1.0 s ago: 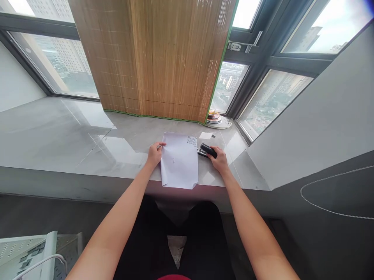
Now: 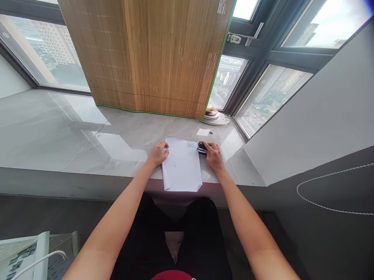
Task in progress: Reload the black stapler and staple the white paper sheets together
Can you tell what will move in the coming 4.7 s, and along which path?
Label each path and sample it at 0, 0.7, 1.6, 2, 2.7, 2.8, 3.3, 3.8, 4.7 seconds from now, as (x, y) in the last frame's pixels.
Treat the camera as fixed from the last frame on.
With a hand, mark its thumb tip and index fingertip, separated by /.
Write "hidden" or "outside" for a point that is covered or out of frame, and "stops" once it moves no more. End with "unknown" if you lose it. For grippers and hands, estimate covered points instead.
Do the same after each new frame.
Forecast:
black stapler: (203, 148) (203, 148) (203, 148) (203, 148) (206, 146) (209, 144) (196, 147) (181, 150) (184, 149)
left hand: (166, 150)/(168, 149) (191, 160)/(195, 153) (194, 162)/(199, 155) (194, 162)/(199, 155) (193, 161)/(197, 154) (194, 161)/(197, 154) (149, 148)/(148, 141) stops
right hand: (207, 150)/(201, 141) (206, 150)/(197, 142) (206, 150)/(197, 141) (206, 151)/(195, 142) (210, 148)/(209, 141) (213, 148)/(213, 142) (197, 150)/(199, 147) (190, 150)/(191, 150) (186, 154)/(183, 147)

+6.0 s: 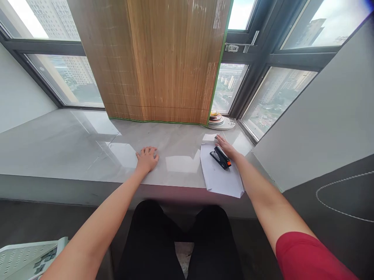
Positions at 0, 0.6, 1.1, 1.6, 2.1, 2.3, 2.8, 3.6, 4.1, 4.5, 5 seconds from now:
black stapler: (221, 158) (174, 153) (160, 153) (160, 153) (160, 153) (159, 152) (180, 151) (192, 152) (192, 152) (191, 151) (192, 157)
white paper sheets: (221, 170) (172, 167) (159, 166) (159, 166) (159, 166) (159, 166) (179, 166) (190, 165) stops
left hand: (156, 154)/(157, 149) (143, 155)/(143, 150) (134, 153)/(129, 149) (133, 154)/(130, 150) (134, 153)/(129, 150) (134, 153)/(129, 150) (134, 152)/(129, 150) (132, 153)/(129, 151) (180, 163)/(183, 156) (181, 165)/(181, 158) (181, 165)/(179, 154)
right hand: (217, 144)/(215, 137) (178, 140)/(174, 136) (162, 138)/(158, 136) (205, 154)/(205, 160) (199, 152)/(199, 159) (162, 156)/(166, 150) (182, 157)/(181, 151) (218, 158)/(217, 163) (217, 156)/(217, 163) (191, 154)/(193, 150) (196, 160)/(196, 148)

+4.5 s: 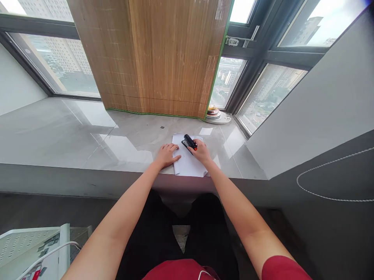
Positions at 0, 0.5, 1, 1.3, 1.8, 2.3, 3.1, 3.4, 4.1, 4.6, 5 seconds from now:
black stapler: (189, 143) (190, 149) (190, 149) (179, 142) (180, 143) (190, 150) stops
small strip of staples: (162, 127) (162, 127) (162, 127) (162, 127) (162, 127) (162, 127) (162, 127) (162, 127) (162, 127) (162, 137) (163, 146)
small strip of staples: hidden hidden hidden hidden (156, 146) (171, 151) hidden hidden (214, 132) stops
left hand: (180, 156)/(179, 150) (180, 156)/(178, 146) (180, 152)/(175, 141) (152, 138)/(159, 138) (152, 139)/(158, 140) (167, 140)/(176, 148) (155, 147)/(153, 143) (154, 147)/(152, 143) (161, 135)/(157, 131) (157, 137)/(162, 134) (160, 147)/(163, 148)
right hand: (189, 146)/(191, 143) (194, 151)/(194, 141) (192, 153)/(192, 141) (184, 144)/(179, 141) (183, 145)/(181, 140) (174, 154)/(170, 155) (218, 135)/(214, 135) (215, 134)/(210, 133) (213, 147)/(212, 142) stops

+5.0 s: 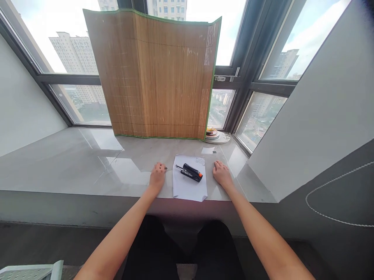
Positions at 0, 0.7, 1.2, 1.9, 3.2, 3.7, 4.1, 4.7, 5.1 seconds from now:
black stapler: (191, 172) (190, 171) (190, 172) (188, 174) (188, 175) (189, 175) (190, 175) (213, 165) (208, 163)
small strip of staples: (165, 168) (165, 166) (169, 169) (174, 174) hidden hidden hidden hidden hidden
left hand: (163, 169)/(165, 169) (160, 171)/(166, 169) (166, 168)/(169, 168) (176, 176)/(178, 175) (173, 174)/(174, 170) (181, 178)/(181, 166) (175, 169)/(174, 163) (167, 169)/(174, 168) (181, 161)/(184, 158)
right hand: (215, 167)/(213, 163) (190, 175)/(190, 168) (190, 176)/(190, 170) (188, 179)/(188, 173) (188, 178)/(188, 173) (188, 177)/(188, 172) (188, 178)/(188, 171) (212, 166)/(213, 162) (212, 166)/(210, 159)

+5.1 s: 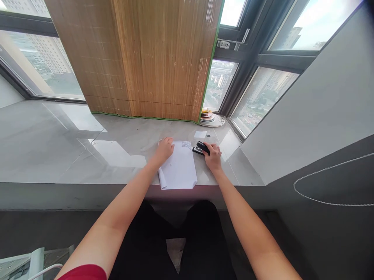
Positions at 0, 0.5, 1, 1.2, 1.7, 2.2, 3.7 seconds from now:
left hand: (172, 146)/(176, 142) (177, 143)/(180, 143) (190, 161)/(196, 156) (191, 161)/(198, 157) (193, 162)/(200, 155) stops
right hand: (206, 151)/(204, 144) (205, 151)/(201, 141) (206, 151)/(200, 142) (206, 151)/(200, 142) (205, 151)/(199, 141) (206, 152)/(198, 142) (205, 155)/(194, 146)

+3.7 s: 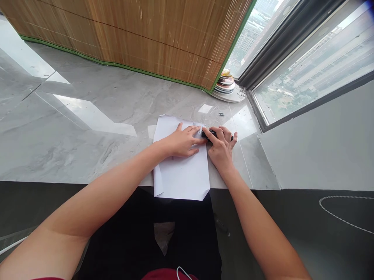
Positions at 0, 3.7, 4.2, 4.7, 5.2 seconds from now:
black stapler: (212, 135) (224, 135) (218, 132) (180, 134) (218, 138)
white paper sheets: (181, 159) (181, 159) (181, 159) (181, 159) (215, 154)
left hand: (198, 150)/(205, 144) (175, 115)/(177, 112) (124, 121)/(120, 112) stops

